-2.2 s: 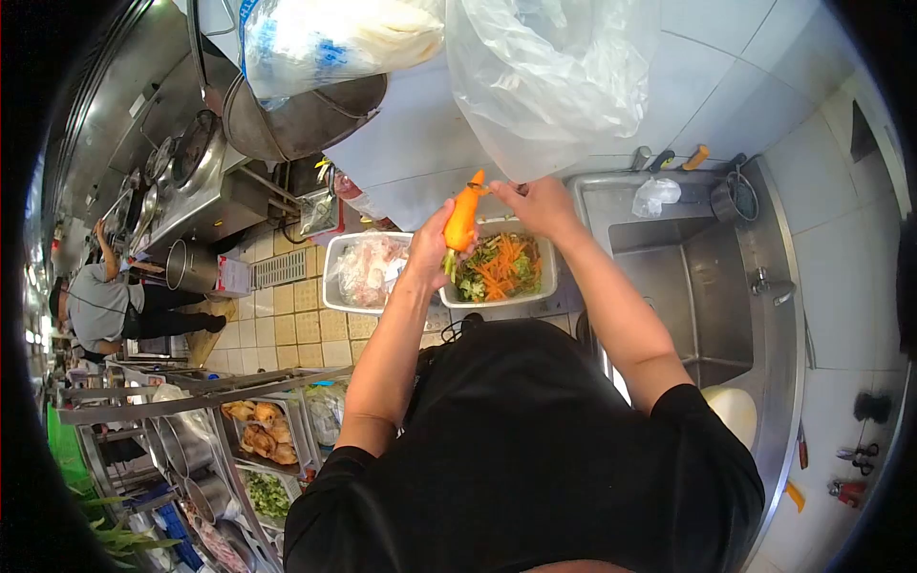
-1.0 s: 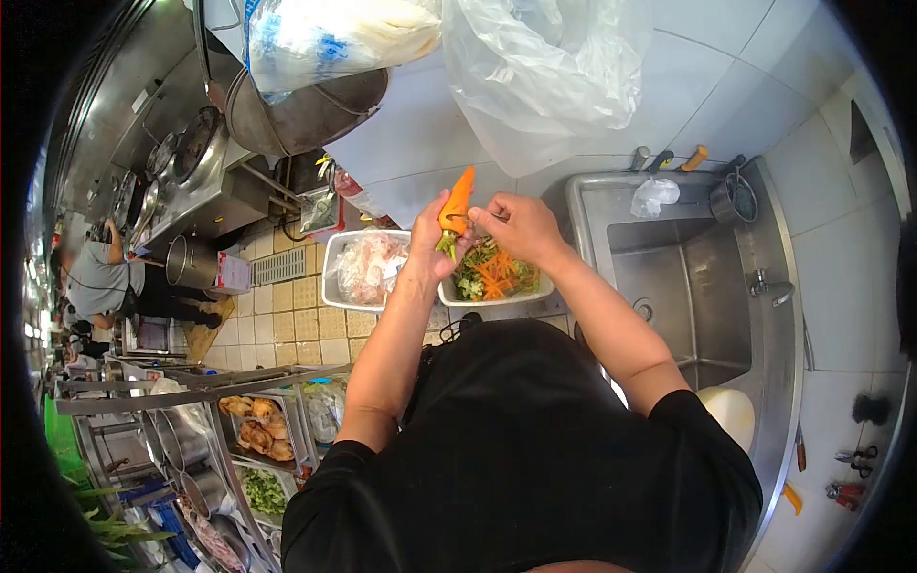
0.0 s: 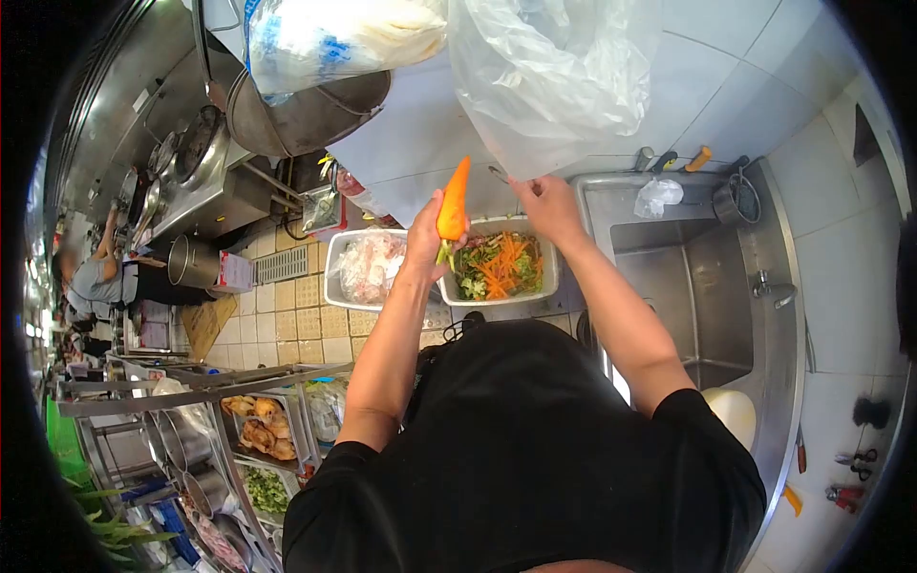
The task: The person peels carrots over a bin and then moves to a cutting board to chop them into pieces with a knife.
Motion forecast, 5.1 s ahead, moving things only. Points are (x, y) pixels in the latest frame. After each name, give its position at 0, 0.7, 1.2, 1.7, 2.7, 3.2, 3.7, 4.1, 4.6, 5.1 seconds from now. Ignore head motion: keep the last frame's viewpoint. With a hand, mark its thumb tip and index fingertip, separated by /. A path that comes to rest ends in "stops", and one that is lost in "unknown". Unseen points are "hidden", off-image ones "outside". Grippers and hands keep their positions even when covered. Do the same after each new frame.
tapered carrot with green stem: (454, 202) (454, 206) (460, 218) (452, 209) (520, 212) (692, 490) (683, 510) stops
long blunt-tipped carrot: hidden hidden hidden hidden (633, 496) (633, 496) (633, 496) (635, 492) (691, 329) (549, 196)
small metal vegetable peeler: (502, 175) hidden hidden (471, 182) (537, 207) (597, 348) (629, 450) (641, 501) (697, 353) (584, 235)
left hand: (442, 192)/(463, 203) (441, 196)/(470, 211) (446, 204)/(470, 205) (438, 195)/(460, 194) (515, 199)/(525, 209) (604, 273)/(606, 264) (600, 253)/(605, 232) (615, 257)/(612, 239) (691, 326)/(693, 308) (571, 197)/(558, 196)
right hand: (509, 183)/(520, 195) (518, 164)/(526, 172) (519, 165)/(526, 173) (484, 181)/(495, 178) (528, 213)/(528, 221) (696, 481)/(693, 484) (661, 523)/(658, 525) (624, 509)/(639, 503) (686, 365)/(679, 348) (571, 244)/(561, 258)

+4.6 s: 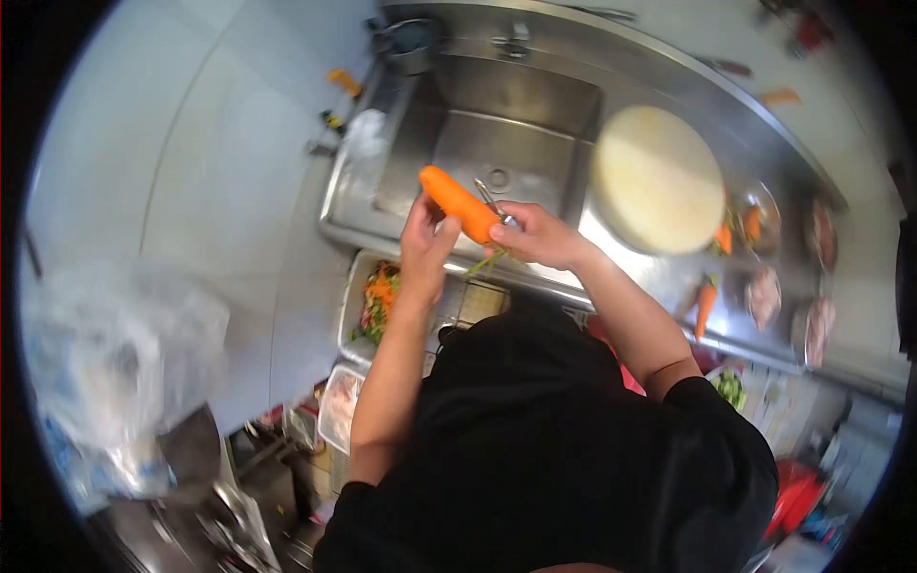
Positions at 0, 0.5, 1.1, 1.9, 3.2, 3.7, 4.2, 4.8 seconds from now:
long blunt-tipped carrot: (460, 205) (291, 303) (308, 361) (316, 347) (312, 366) (302, 361) (310, 373) (302, 361)
small metal vegetable peeler: (494, 205) (332, 283) (328, 308) (298, 341) (295, 320) (303, 378) (285, 319) (304, 381)
left hand: (446, 212)/(441, 191) (290, 291)/(292, 295) (291, 368)/(300, 354) (294, 355)/(306, 338) (294, 367)/(307, 351) (286, 370)/(295, 350) (286, 377)/(304, 363) (289, 369)/(293, 353)
right hand: (495, 232)/(482, 223) (336, 300)/(347, 312) (318, 318)/(326, 307) (302, 338)/(311, 324) (298, 317)/(312, 306) (303, 369)/(311, 357) (288, 319)/(301, 307) (302, 373)/(309, 359)

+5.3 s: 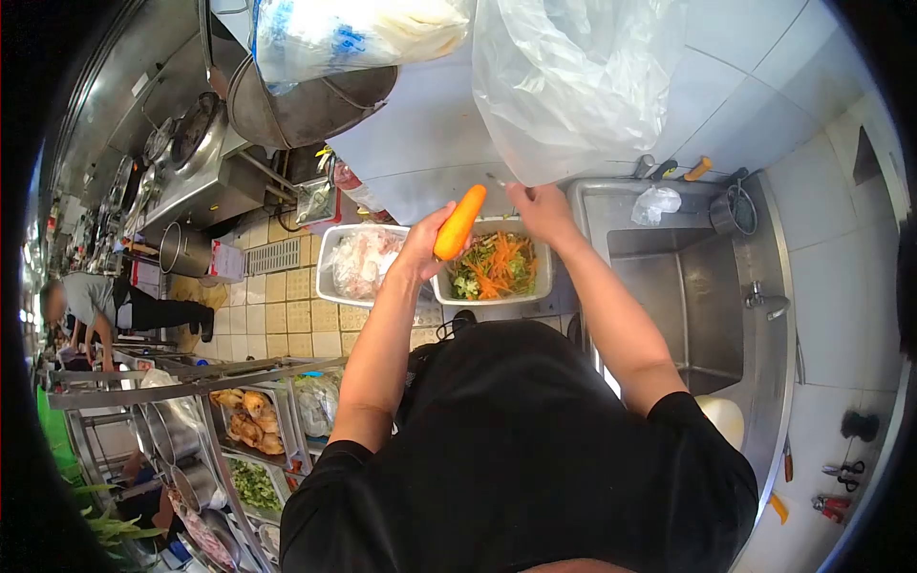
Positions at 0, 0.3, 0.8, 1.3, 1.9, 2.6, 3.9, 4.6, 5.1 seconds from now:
small metal vegetable peeler: (500, 182) (509, 181) (466, 232) (491, 206) (516, 182) (481, 212) (528, 190) (487, 218) (481, 219)
left hand: (454, 202)/(473, 216) (457, 197)/(474, 211) (456, 194)/(482, 197) (458, 200)/(482, 215) (460, 206)/(480, 220) (450, 201)/(475, 212) (468, 225)/(478, 211) (464, 203)/(483, 200) (459, 192)/(477, 200)
right hand: (510, 189)/(518, 196) (519, 185)/(529, 192) (480, 231)/(495, 232) (526, 178)/(536, 187) (522, 191)/(531, 199) (493, 214)/(507, 223) (533, 195)/(542, 203) (502, 220)/(517, 225) (501, 218)/(512, 223)

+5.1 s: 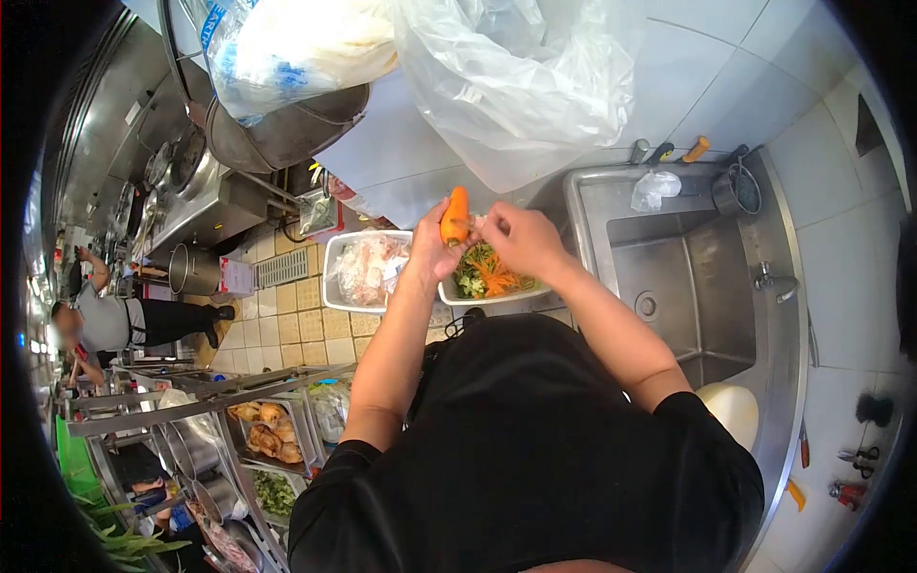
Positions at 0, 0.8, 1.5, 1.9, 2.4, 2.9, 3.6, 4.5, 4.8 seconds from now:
small metal vegetable peeler: (468, 223) (464, 216) (460, 210) (488, 176) (461, 214) (461, 219) (480, 188) (451, 226) (460, 217)
left hand: (447, 197)/(466, 203) (440, 208)/(463, 215) (444, 197)/(463, 194) (430, 206)/(455, 213) (440, 198)/(463, 203) (434, 195)/(456, 200) (431, 197)/(453, 202) (434, 200)/(457, 203) (431, 207)/(454, 202)
right hand: (488, 221)/(500, 225) (521, 179)/(534, 188) (478, 209)/(486, 210) (500, 184)/(509, 189) (476, 215)/(487, 218) (475, 213)/(486, 218) (493, 194)/(504, 200) (467, 224)/(481, 226) (472, 219)/(487, 221)

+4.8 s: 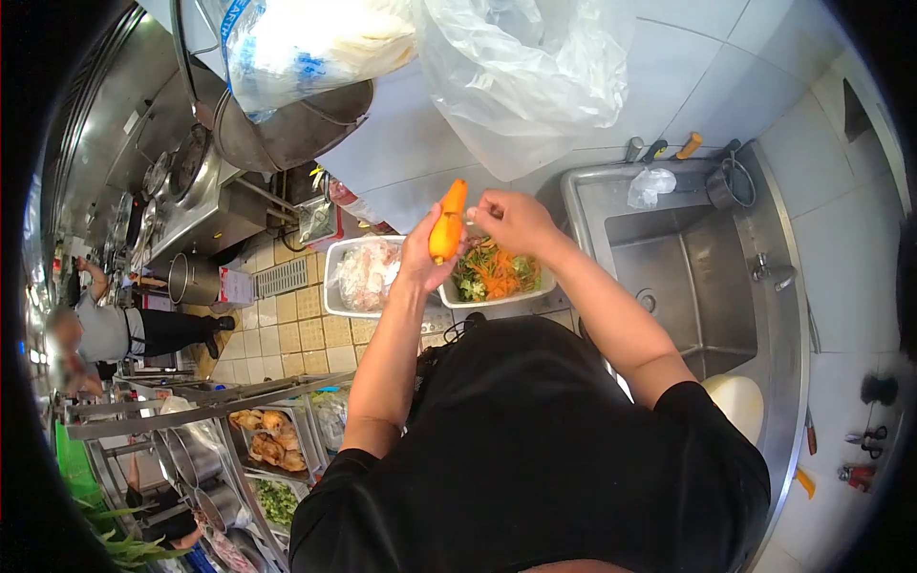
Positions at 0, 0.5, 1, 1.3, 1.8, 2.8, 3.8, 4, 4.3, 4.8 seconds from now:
long blunt-tipped carrot: (449, 222) (439, 215) (435, 224) (441, 221) (439, 219) (659, 325) (690, 496) stops
pointed carrot with leafy stub: hidden hidden hidden hidden hidden (664, 528) (671, 525) (720, 492) (714, 366) (555, 201)
small metal vegetable peeler: (463, 215) (445, 226) (483, 176) (459, 183) (497, 191) (676, 336) (659, 505) (683, 478) (672, 361) (545, 227)
left hand: (434, 205)/(456, 201) (425, 201)/(447, 201) (424, 208)/(446, 200) (429, 203)/(450, 194) (435, 208)/(450, 192) (653, 350)/(670, 314) (630, 253)/(630, 231) (673, 309)/(669, 301) (670, 305)/(667, 338) (531, 201)/(563, 208)
right hand: (475, 215)/(489, 218) (460, 225)/(474, 228) (488, 183)/(503, 191) (472, 189)/(488, 196) (505, 197)/(515, 210) (680, 328)/(662, 319) (649, 501)/(650, 508) (668, 474)/(683, 469) (659, 361)/(681, 331) (565, 233)/(571, 239)

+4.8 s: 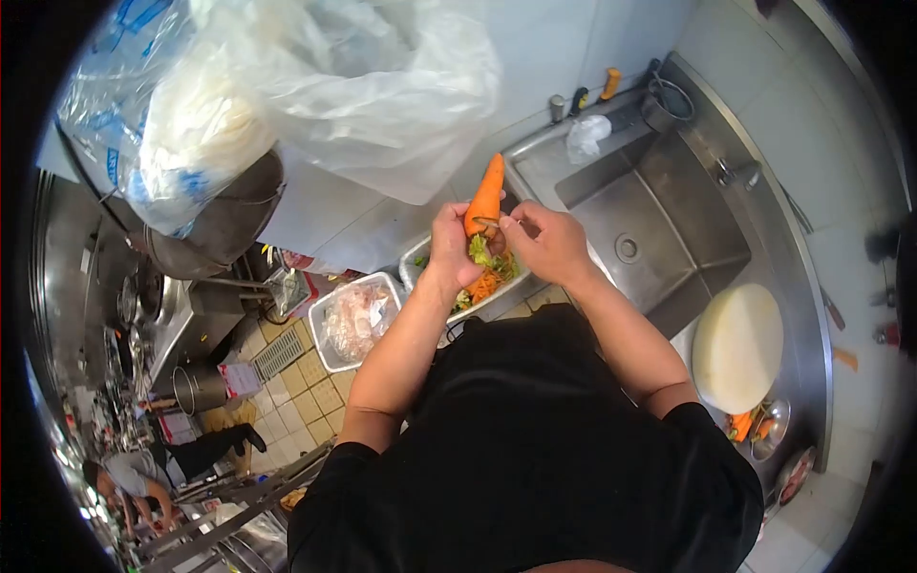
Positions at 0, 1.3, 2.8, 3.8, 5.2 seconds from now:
pointed carrot with leafy stub: (486, 198) (422, 247) (398, 251) (406, 266) (392, 260)
small metal vegetable peeler: (490, 223) (460, 177) (412, 271) (417, 257) (409, 273)
left hand: (469, 202)/(503, 196) (402, 247)/(429, 234) (392, 252)/(406, 242) (395, 256)/(417, 251) (379, 250)/(404, 243)
right hand: (512, 222)/(521, 225) (448, 179)/(464, 189) (422, 261)/(441, 257) (426, 255)/(446, 254) (422, 266)/(438, 264)

